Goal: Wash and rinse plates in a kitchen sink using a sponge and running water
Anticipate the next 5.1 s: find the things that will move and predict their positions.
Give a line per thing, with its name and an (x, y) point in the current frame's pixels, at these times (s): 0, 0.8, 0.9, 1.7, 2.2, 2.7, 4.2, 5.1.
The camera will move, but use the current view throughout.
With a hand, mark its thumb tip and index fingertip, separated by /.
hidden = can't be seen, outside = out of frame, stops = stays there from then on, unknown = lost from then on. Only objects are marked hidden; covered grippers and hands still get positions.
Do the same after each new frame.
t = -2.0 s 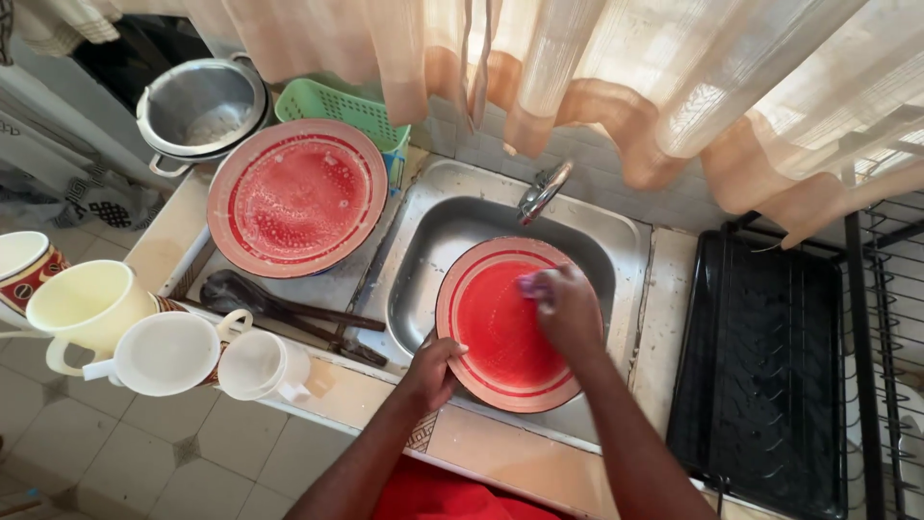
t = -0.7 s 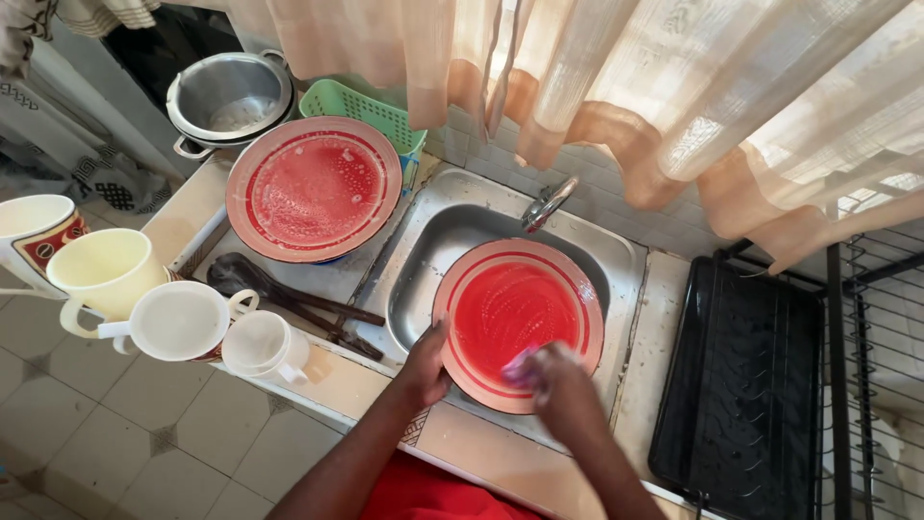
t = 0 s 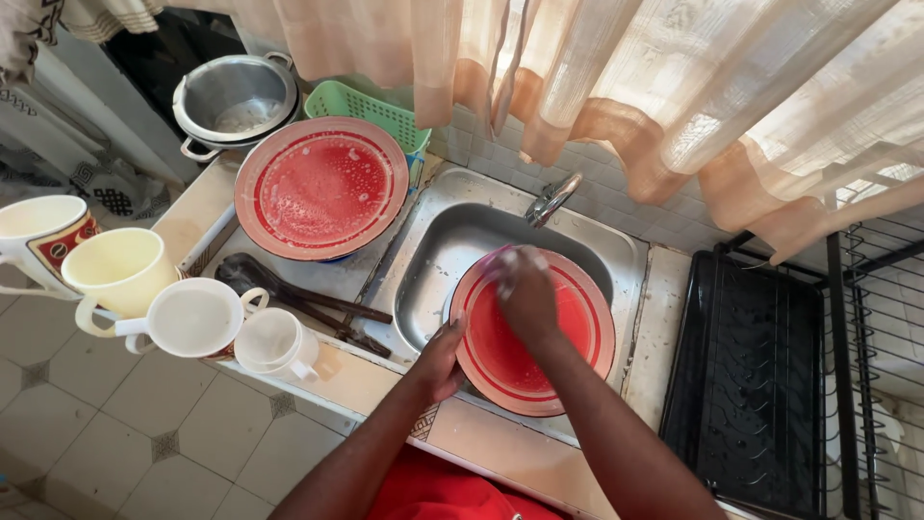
red plate with cream underside: (531, 331) (535, 338) (537, 338) (534, 336) (533, 336) (522, 317) (517, 315) (529, 323)
pink-purple sponge: (500, 263) (486, 291) (489, 275) (470, 315) (478, 287) (531, 376) (524, 349) (510, 259)
left hand: (464, 311)/(487, 310) (462, 309)/(491, 308) (465, 313)/(488, 307) (455, 305)/(487, 302) (456, 309)/(484, 307) (452, 305)/(474, 300) (455, 311)/(465, 304) (464, 312)/(474, 308)
right hand: (507, 279)/(496, 276) (489, 287)/(478, 292) (495, 281)/(487, 277) (473, 323)/(468, 309) (478, 294)/(477, 278) (537, 388)/(537, 362) (535, 346)/(537, 332) (513, 272)/(508, 263)

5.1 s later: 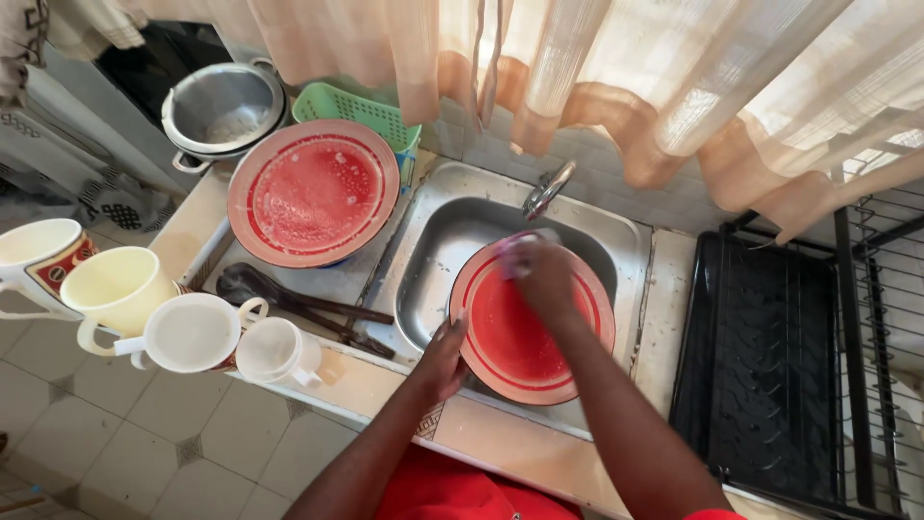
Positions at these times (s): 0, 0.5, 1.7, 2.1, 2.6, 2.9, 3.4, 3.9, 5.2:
red plate with cream underside: (531, 319) (522, 309) (516, 304) (528, 318) (551, 327) (584, 329) (540, 364) (547, 359) (522, 342)
pink-purple sponge: (510, 254) (548, 266) (516, 353) (606, 315) (629, 342) (683, 347) (637, 393) (623, 393) (470, 270)
left hand: (465, 312)/(475, 306) (455, 308)/(466, 294) (449, 305)/(459, 295) (463, 313)/(475, 307) (469, 307)/(498, 312) (479, 306)/(525, 323) (487, 307)/(502, 325) (489, 335)/(502, 313) (491, 348)/(480, 326)
right hand: (513, 267)/(508, 259) (544, 279)/(552, 267) (529, 362)/(521, 352) (605, 313)/(607, 297) (615, 326)/(636, 310) (656, 334)/(681, 314) (608, 375)/(600, 375) (588, 409)/(583, 367) (471, 293)/(455, 271)

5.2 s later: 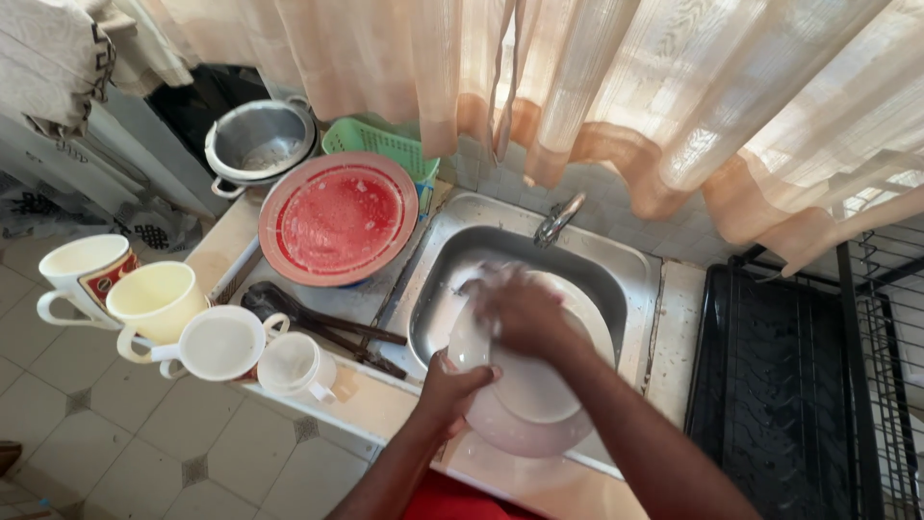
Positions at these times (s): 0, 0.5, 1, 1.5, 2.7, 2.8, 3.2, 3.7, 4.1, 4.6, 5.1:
red plate with cream underside: (530, 364) (512, 362) (508, 349) (519, 348) (529, 365) (524, 367) (519, 351) (534, 377) (535, 378) (520, 363) (507, 335)
pink-purple sponge: (481, 293) (519, 275) (589, 338) (600, 319) (460, 320) (491, 290) (581, 311) (519, 295) (459, 311) (491, 288) (569, 305)
left hand: (499, 369)/(489, 347) (478, 368)/(469, 341) (474, 360)/(463, 330) (489, 373)/(471, 344) (500, 375)/(493, 354) (496, 369)/(489, 349) (485, 356)/(480, 331) (499, 354)/(494, 344) (500, 365)/(494, 343) (488, 353)/(477, 326) (478, 337)/(463, 318)
right hand: (482, 315)/(467, 293) (514, 266)/(506, 274) (600, 310)/(572, 318) (603, 321)/(586, 314) (452, 324)/(445, 303) (502, 307)/(483, 299) (580, 311)/(577, 291) (513, 291)/(511, 287) (461, 330)/(463, 330) (493, 311)/(483, 303) (571, 315)/(571, 292)

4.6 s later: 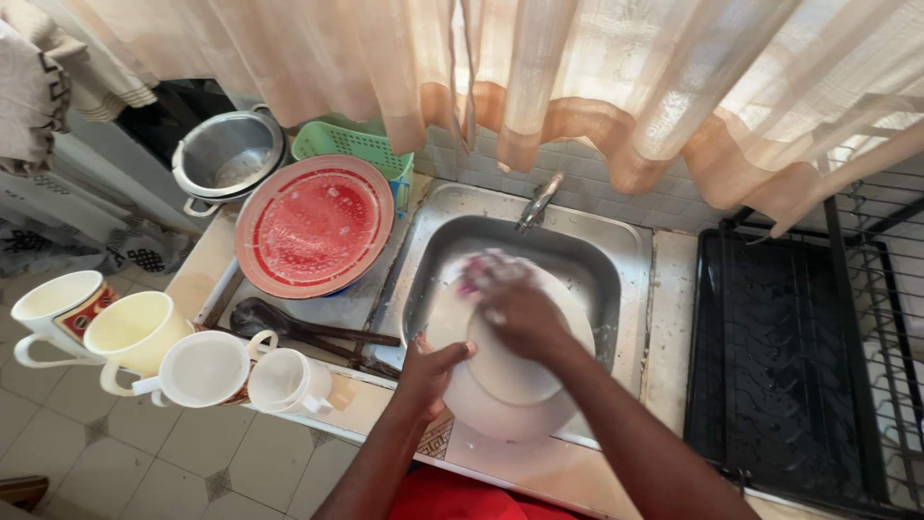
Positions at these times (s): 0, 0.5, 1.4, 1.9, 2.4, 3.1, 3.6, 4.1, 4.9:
red plate with cream underside: (510, 352) (494, 326) (507, 326) (502, 319) (503, 323) (506, 327) (511, 331) (506, 322) (517, 328)
pink-purple sponge: (474, 279) (557, 286) (528, 283) (524, 332) (464, 302) (468, 309) (473, 300) (463, 323) (494, 363)
left hand: (476, 346)/(463, 319) (463, 331)/(448, 312) (472, 337)/(459, 319) (478, 333)/(461, 315) (486, 344)/(473, 319) (484, 349)/(474, 328) (485, 352)/(473, 331) (479, 341)/(471, 321) (476, 342)/(467, 318)
right hand: (477, 303)/(468, 294) (559, 297)/(558, 273) (538, 304)/(528, 280) (534, 359)/(529, 346) (475, 318)/(466, 314) (476, 326)/(474, 318) (480, 320)/(481, 314) (474, 339)/(475, 336) (519, 377)/(505, 377)

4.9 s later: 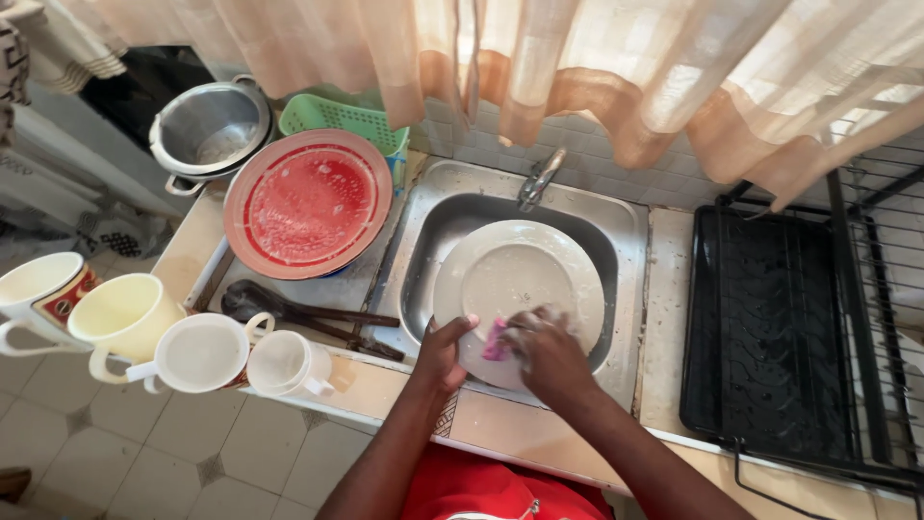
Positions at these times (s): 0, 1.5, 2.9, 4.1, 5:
pink-purple sponge: (497, 339) (452, 290) (538, 229) (499, 228) (505, 231)
right hand: (521, 353)/(508, 353) (465, 300)/(457, 290) (536, 223)/(530, 239) (490, 230)/(493, 239) (501, 224)/(512, 249)

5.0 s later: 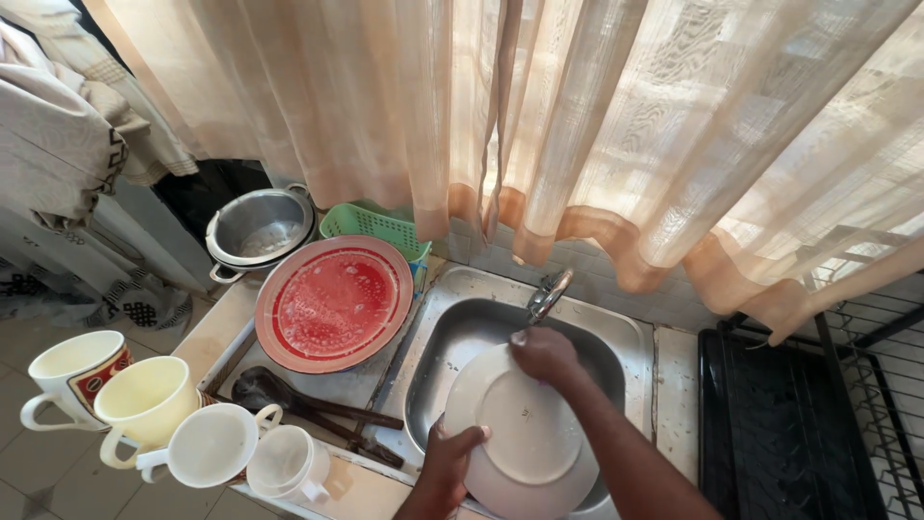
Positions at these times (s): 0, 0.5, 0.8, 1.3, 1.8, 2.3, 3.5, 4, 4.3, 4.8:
red plate with cream underside: (524, 430) (521, 429) (528, 432) (520, 413) (529, 419) (525, 420) (510, 413) (510, 427) (504, 411) (522, 414)
pink-purple sponge: (518, 339) (507, 344) (574, 367) (576, 455) (584, 389) (531, 338) (503, 330) (496, 344) (573, 376) (583, 364)
left hand: (488, 430)/(482, 404) (486, 429)/(479, 406) (486, 431)/(481, 402) (484, 429)/(463, 397) (486, 420)/(482, 397) (480, 426)/(471, 396) (479, 423)/(465, 390) (502, 414)/(445, 398) (484, 411)/(446, 392) (488, 414)/(474, 397)
right hand: (515, 333)/(524, 357) (506, 343)/(511, 362) (568, 355)/(567, 387) (603, 404)/(580, 427) (549, 336)/(564, 367) (512, 335)/(533, 358) (500, 325)/(506, 341) (493, 353)/(489, 346) (562, 370)/(560, 370) (571, 352)/(572, 351)

